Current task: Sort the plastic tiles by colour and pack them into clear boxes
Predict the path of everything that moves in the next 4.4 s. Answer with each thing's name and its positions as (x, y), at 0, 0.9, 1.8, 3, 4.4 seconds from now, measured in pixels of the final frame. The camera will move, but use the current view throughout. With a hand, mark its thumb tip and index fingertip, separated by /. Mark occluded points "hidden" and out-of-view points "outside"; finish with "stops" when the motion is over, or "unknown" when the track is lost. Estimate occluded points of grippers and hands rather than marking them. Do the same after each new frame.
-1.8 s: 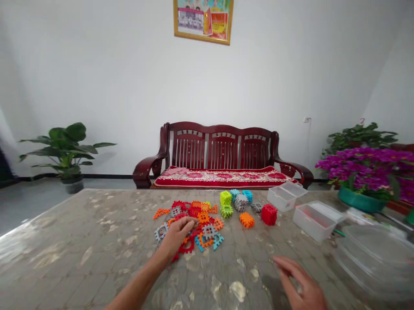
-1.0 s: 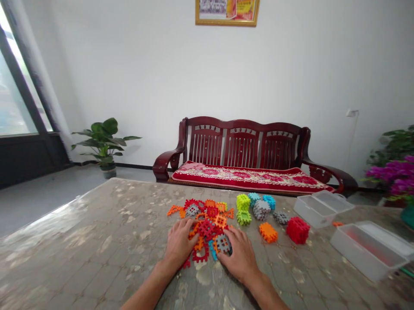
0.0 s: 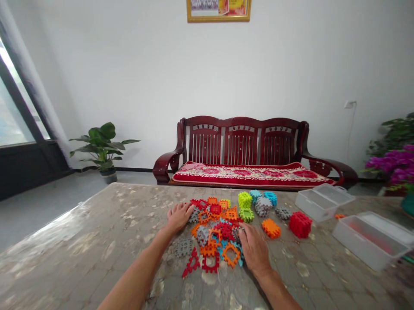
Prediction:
orange square tile: hidden hidden (227, 228) (249, 237) (271, 224)
right hand: (242, 231)/(238, 226) (244, 228)/(237, 229) (231, 234)/(228, 222) (254, 241)/(252, 230) (276, 230)/(281, 213)

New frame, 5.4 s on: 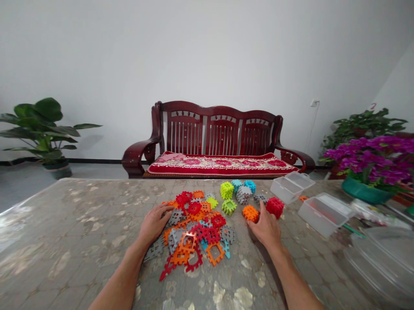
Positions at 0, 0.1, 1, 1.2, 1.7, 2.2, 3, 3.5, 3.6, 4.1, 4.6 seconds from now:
orange square tile: hidden hidden hidden hidden hidden hidden hidden (199, 217) (199, 218) (214, 223) (217, 220)
right hand: (250, 218)/(261, 202) (251, 218)/(261, 203) (250, 216)/(262, 204) (252, 217)/(253, 207) (218, 229)/(214, 225) (196, 218)/(198, 216) (196, 219)/(198, 214) (203, 219)/(199, 212) (204, 218)/(200, 213) (224, 225)/(216, 217) (219, 226)/(218, 212)

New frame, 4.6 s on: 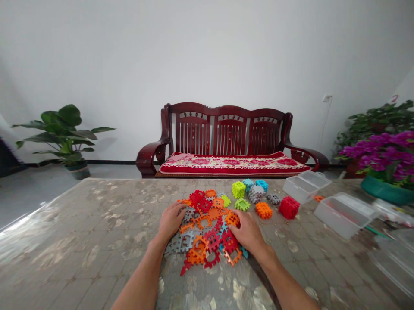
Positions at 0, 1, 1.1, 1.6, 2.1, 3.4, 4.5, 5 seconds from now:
orange square tile: (232, 219) (263, 207) stops
grey square tile: (245, 234) (245, 234) (245, 234) (245, 234) (245, 234) (245, 223) (274, 195) (273, 197)
right hand: (234, 224)/(231, 211) (261, 209)/(270, 198) (261, 209)/(271, 198) (261, 213)/(273, 201) (255, 219)/(250, 209) (248, 233)/(243, 213) (275, 195)/(278, 184) (279, 194)/(279, 189)

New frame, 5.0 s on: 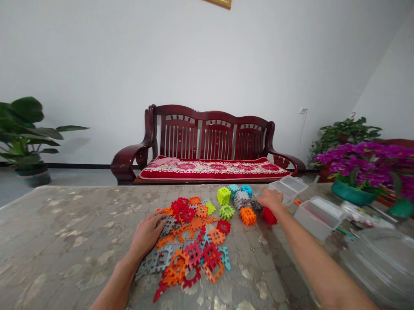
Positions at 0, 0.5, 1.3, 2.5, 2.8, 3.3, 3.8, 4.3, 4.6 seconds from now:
grey square tile: (169, 225) (169, 225) (165, 226) (182, 221) (187, 221) (217, 228) (218, 230) (242, 200) (258, 198)
left hand: (164, 220)/(168, 217) (163, 220)/(168, 217) (160, 218)/(164, 218) (178, 222)/(176, 222) (183, 224)/(181, 224) (157, 215)/(161, 212) (155, 218)/(159, 215) stops

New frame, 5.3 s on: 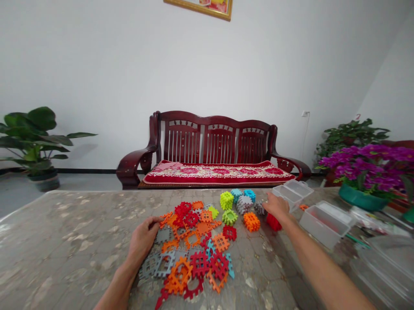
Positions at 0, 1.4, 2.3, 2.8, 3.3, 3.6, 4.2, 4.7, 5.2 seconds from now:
grey square tile: (164, 235) (165, 235) (188, 232) (209, 233) (212, 227) (255, 200) (259, 206) stops
left hand: (157, 224)/(161, 222) (163, 242)/(163, 229) (181, 235)/(187, 229) (198, 239)/(207, 232) (195, 234)/(201, 229) (158, 220)/(162, 212) (153, 222)/(155, 216) (154, 222)/(159, 216) (174, 236)/(176, 219)
right hand: (265, 203)/(265, 194) (227, 245)/(221, 240) (228, 244)/(221, 240) (206, 242)/(211, 224) (213, 237)/(213, 221) (252, 205)/(257, 195) (265, 205)/(267, 199) (239, 203)/(234, 200) (192, 234)/(185, 227)

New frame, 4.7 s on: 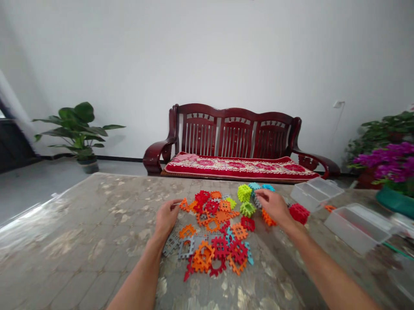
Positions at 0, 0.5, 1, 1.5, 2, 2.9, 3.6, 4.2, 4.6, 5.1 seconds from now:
grey square tile: (204, 218) (205, 213) (206, 209) (207, 208) (205, 213) (227, 220) (257, 201) (280, 201) stops
left hand: (178, 206)/(181, 201) (195, 220)/(197, 205) (196, 222)/(196, 218) (191, 210)/(191, 215) (190, 211)/(191, 214) (190, 211)/(192, 215) (191, 211)/(191, 215) (191, 211)/(191, 213) stops
right hand: (258, 196)/(253, 193) (212, 220)/(205, 213) (214, 216)/(206, 201) (209, 214)/(204, 208) (209, 215)/(199, 202) (229, 225)/(228, 214) (251, 203)/(254, 190) (284, 200)/(287, 193) (280, 197)/(279, 188) (244, 232)/(238, 227)

